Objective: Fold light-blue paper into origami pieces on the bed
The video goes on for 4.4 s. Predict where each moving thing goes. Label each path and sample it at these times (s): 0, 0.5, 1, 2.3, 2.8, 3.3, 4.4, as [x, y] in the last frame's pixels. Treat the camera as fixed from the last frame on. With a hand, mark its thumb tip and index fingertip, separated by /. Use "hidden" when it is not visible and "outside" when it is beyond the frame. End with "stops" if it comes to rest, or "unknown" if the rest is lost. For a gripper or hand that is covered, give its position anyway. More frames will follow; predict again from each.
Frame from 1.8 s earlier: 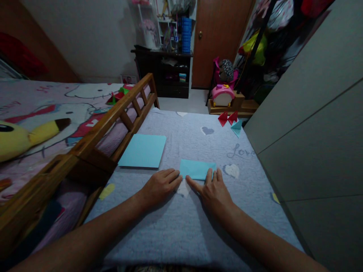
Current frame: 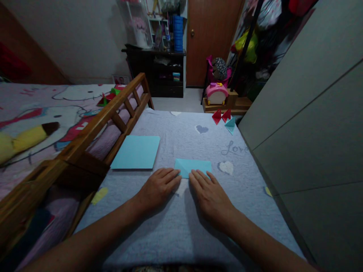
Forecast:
light-blue origami paper sheet: [193, 168] [193, 168] [193, 170] [194, 173] [185, 174] [192, 166] [194, 167]
left hand: [176, 185]/[182, 179] [174, 184]/[178, 180] [171, 185]/[177, 180] [182, 172]/[184, 174] [172, 167]/[176, 166] [177, 168]/[178, 163] [179, 173]/[182, 161]
right hand: [200, 191]/[188, 175] [193, 200]/[194, 178] [219, 196]/[215, 183] [203, 180]/[200, 169] [212, 171]/[206, 152] [203, 174]/[206, 151] [209, 169]/[208, 169]

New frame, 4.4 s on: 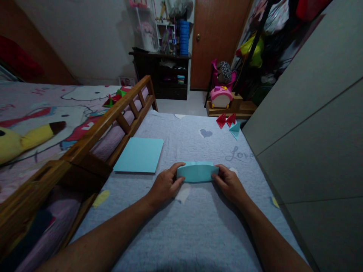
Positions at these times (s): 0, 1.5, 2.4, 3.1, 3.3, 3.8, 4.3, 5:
left hand: [182, 178]/[185, 166] [182, 175]/[185, 171] [182, 173]/[185, 170] [182, 174]/[185, 169] [183, 173]/[187, 169] [188, 180]/[196, 174] [193, 186]/[198, 173] [193, 186]/[198, 173]
right hand: [214, 175]/[212, 175] [212, 171]/[214, 161] [211, 170]/[211, 172] [212, 170]/[211, 172] [211, 170]/[210, 172] [211, 170]/[210, 172] [212, 172]/[209, 173] [213, 174]/[207, 172]

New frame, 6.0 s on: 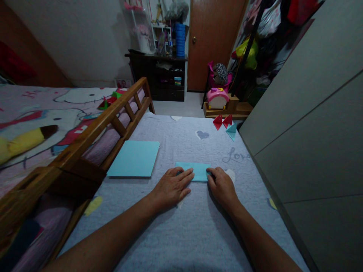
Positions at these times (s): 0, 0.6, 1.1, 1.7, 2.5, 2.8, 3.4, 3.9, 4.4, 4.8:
left hand: [190, 189]/[194, 175] [190, 190]/[194, 175] [190, 188]/[195, 176] [189, 189]/[195, 176] [189, 189]/[195, 176] [191, 193]/[196, 178] [191, 198]/[196, 179] [182, 189]/[178, 189] [178, 188]/[175, 191] [174, 188]/[174, 192]
right hand: [210, 176]/[206, 171] [210, 175]/[206, 170] [210, 175]/[206, 170] [210, 175]/[205, 171] [210, 176]/[206, 171] [211, 176]/[208, 173] [200, 179]/[194, 180] [189, 176]/[195, 173] [184, 179]/[187, 160] [202, 178]/[201, 160]

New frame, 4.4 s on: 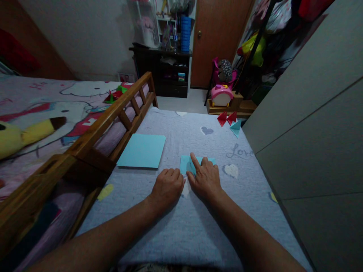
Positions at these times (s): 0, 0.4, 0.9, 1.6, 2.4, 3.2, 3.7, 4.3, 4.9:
light-blue origami paper sheet: [196, 163] [197, 165] [198, 165] [193, 165] [193, 167] [191, 168] [194, 167] [194, 171] [193, 161]
left hand: [184, 179]/[180, 182] [179, 179]/[179, 183] [181, 179]/[179, 183] [187, 174]/[186, 158] [187, 175]/[187, 155] [187, 174]/[187, 157] [186, 174]/[182, 157] [186, 175]/[186, 166] [181, 171]/[184, 171]
right hand: [189, 171]/[192, 154] [206, 172]/[206, 155] [221, 173]/[219, 157] [198, 165]/[197, 157] [199, 163]/[195, 159] [198, 164]/[192, 159] [204, 167]/[203, 160] [202, 166]/[203, 164] [210, 166]/[203, 167]

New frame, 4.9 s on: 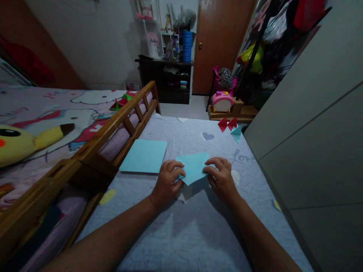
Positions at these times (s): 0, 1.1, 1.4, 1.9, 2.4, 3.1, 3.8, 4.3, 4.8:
light-blue origami paper sheet: [193, 167] [199, 166] [199, 164] [198, 164] [199, 165] [203, 166] [204, 172] [198, 174] [196, 174]
left hand: [181, 177]/[185, 177] [182, 180]/[191, 176] [182, 180]/[190, 176] [181, 177]/[186, 173] [180, 183]/[190, 173] [181, 170]/[179, 157] [175, 168]/[179, 168] [179, 174]/[186, 172] [187, 181]/[192, 181]
right hand: [210, 172]/[203, 172] [212, 170]/[209, 173] [213, 170]/[209, 172] [223, 164]/[224, 152] [229, 159]/[225, 153] [218, 163]/[220, 153] [228, 164]/[223, 164] [218, 177]/[208, 165] [211, 182]/[197, 176]

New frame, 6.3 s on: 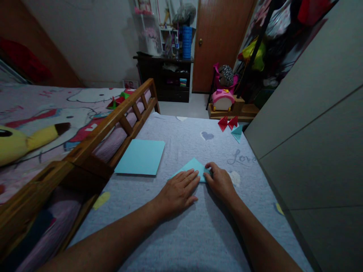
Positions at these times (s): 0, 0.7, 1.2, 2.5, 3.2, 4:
left hand: [196, 197]/[201, 179] [195, 199]/[198, 178] [196, 197]/[198, 177] [196, 197]/[198, 177] [196, 198]/[199, 177] [188, 199]/[182, 184]
right hand: [206, 173]/[205, 168] [206, 173]/[205, 169] [206, 173]/[205, 169] [206, 173]/[205, 169] [198, 181]/[191, 170] [197, 177]/[191, 171]

